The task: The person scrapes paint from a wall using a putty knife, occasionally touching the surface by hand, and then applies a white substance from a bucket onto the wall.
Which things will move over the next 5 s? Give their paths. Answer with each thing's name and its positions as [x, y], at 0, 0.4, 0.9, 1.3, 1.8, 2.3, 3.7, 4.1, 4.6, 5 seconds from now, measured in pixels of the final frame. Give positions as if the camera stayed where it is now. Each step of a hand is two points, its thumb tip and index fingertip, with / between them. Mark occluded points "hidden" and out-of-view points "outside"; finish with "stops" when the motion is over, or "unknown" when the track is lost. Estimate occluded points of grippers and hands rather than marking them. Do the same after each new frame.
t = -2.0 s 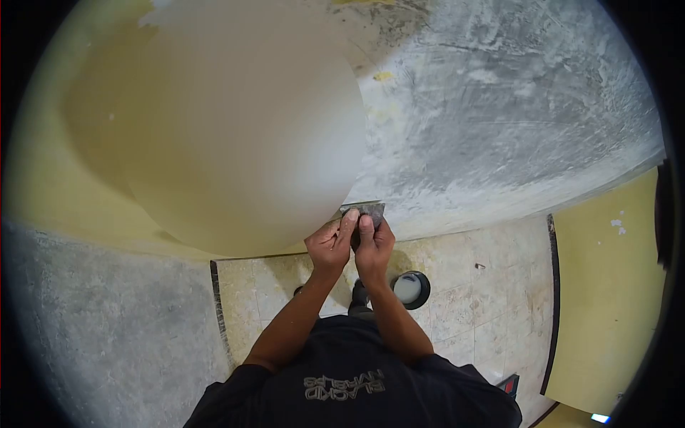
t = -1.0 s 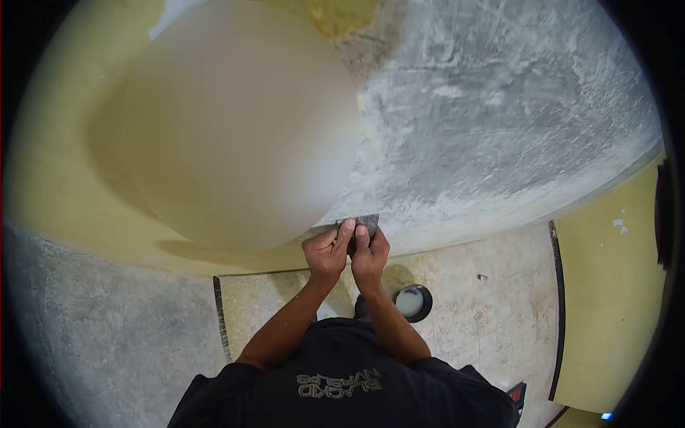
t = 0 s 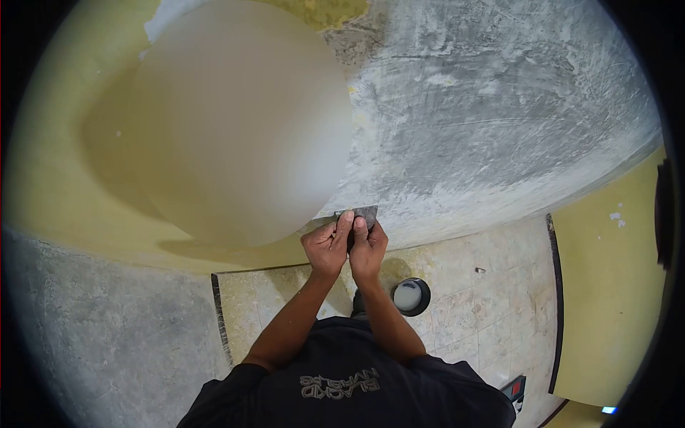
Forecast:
metal putty knife: [356, 219] [358, 217] [357, 219] [358, 217] [359, 216] [342, 222] [328, 226] [327, 224] [322, 220] [321, 221]
left hand: [345, 215]/[345, 232] [348, 218]/[345, 233] [347, 220]/[348, 222] [351, 218]/[350, 223] [351, 214]/[350, 220] [332, 224]/[337, 229] [319, 223]/[325, 234] [317, 221]/[322, 232] [311, 218]/[318, 230] [309, 220]/[315, 232]
right hand: [360, 218]/[352, 223] [363, 214]/[356, 220] [362, 216]/[353, 222] [363, 214]/[356, 223] [364, 214]/[355, 221] [347, 222]/[344, 227] [331, 225]/[330, 230] [329, 220]/[326, 225] [327, 220]/[322, 222] [323, 219]/[319, 224]

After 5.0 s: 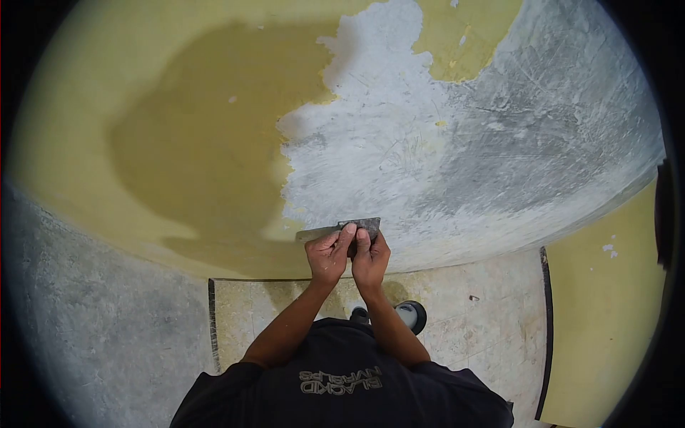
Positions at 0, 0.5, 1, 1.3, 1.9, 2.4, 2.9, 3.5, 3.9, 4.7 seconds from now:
metal putty knife: [359, 230] [355, 229] [354, 229] [357, 237] [359, 232] [359, 232] [329, 234] [326, 231] [327, 233] [319, 222]
left hand: [349, 228]/[351, 240] [344, 228]/[343, 244] [348, 221]/[348, 239] [350, 235]/[350, 246] [350, 233]/[351, 241] [351, 234]/[353, 243] [323, 235]/[328, 242] [318, 231]/[323, 241] [320, 230]/[324, 241] [309, 222]/[317, 237]
right hand: [363, 228]/[355, 233] [360, 227]/[353, 235] [361, 227]/[355, 236] [362, 238]/[355, 242] [363, 230]/[356, 236] [364, 232]/[358, 237] [332, 234]/[332, 240] [330, 232]/[328, 235] [332, 228]/[329, 236] [321, 221]/[322, 229]

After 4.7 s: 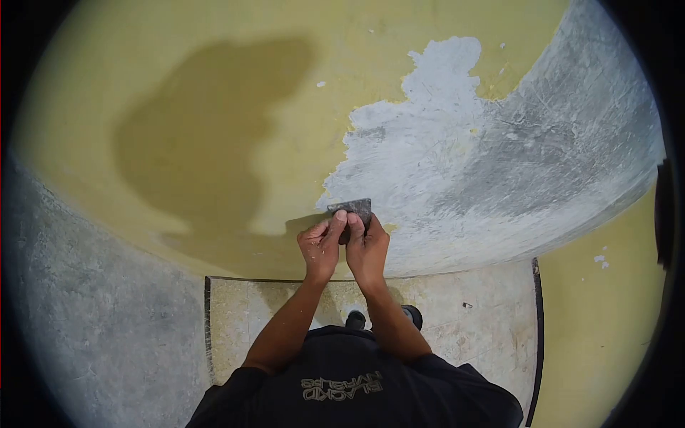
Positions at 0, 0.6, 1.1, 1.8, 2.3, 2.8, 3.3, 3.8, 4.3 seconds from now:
metal putty knife: [349, 214] [349, 209] [347, 207] [340, 202] [356, 241] [367, 218] [367, 205] [370, 206] [398, 239]
left hand: [340, 214]/[346, 228] [340, 211]/[346, 220] [339, 208]/[344, 221] [332, 196]/[339, 211] [344, 236]/[346, 246] [359, 235]/[358, 227] [355, 210]/[361, 216] [357, 209]/[361, 220] [392, 239]/[392, 248]
right hand: [353, 213]/[351, 221] [352, 209]/[351, 219] [351, 207]/[348, 216] [350, 197]/[347, 206] [358, 247]/[350, 248] [368, 216]/[373, 231] [364, 201]/[366, 209] [372, 203]/[372, 209] [403, 235]/[394, 244]

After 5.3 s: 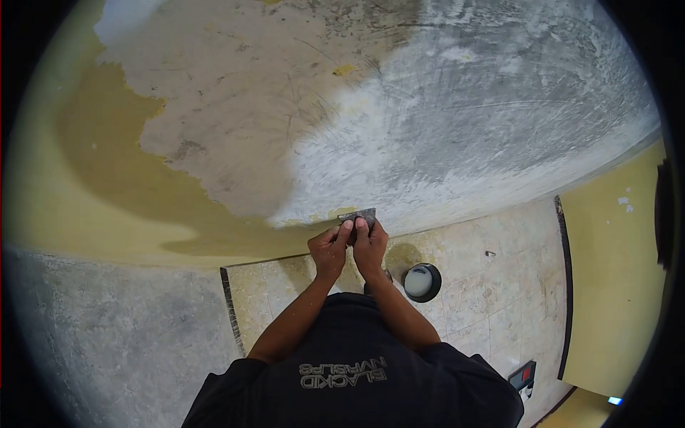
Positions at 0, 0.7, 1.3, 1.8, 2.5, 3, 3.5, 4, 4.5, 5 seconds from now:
left hand: [346, 222]/[349, 233] [349, 222]/[361, 229] [348, 222]/[359, 225] [350, 220]/[361, 224] [351, 219]/[363, 227] [346, 222]/[357, 225] [355, 221]/[370, 227] stops

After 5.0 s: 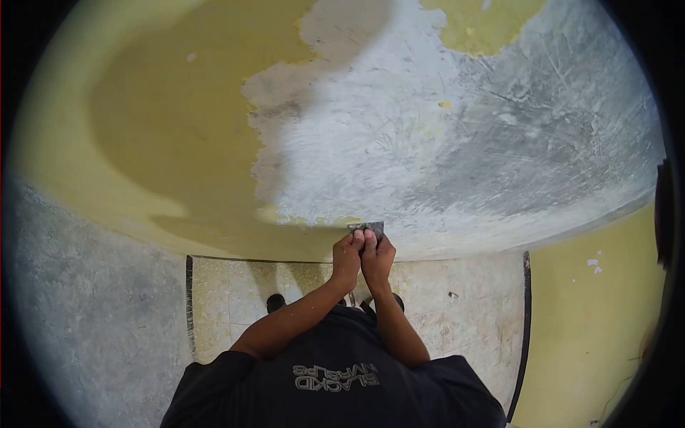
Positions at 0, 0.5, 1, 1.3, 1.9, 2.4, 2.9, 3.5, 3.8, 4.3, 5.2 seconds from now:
metal putty knife: [366, 232] [349, 234] [348, 233] [348, 233] [348, 231] [347, 230] [351, 227] [358, 232] stops
left hand: [358, 228]/[367, 237] [341, 232]/[349, 241] [342, 229]/[350, 239] [344, 233]/[350, 241] [342, 228]/[350, 240] [340, 228]/[346, 241] [343, 228]/[347, 242] [350, 231]/[357, 243] [351, 228]/[359, 240] stops
right hand: [366, 230]/[365, 236] [351, 232]/[348, 236] [351, 231]/[346, 238] [350, 231]/[348, 236] [350, 228]/[347, 235] [348, 229]/[339, 238] [359, 228]/[346, 234] [363, 230]/[356, 237] [362, 231]/[357, 238] [362, 230]/[359, 237] [363, 226]/[360, 233]

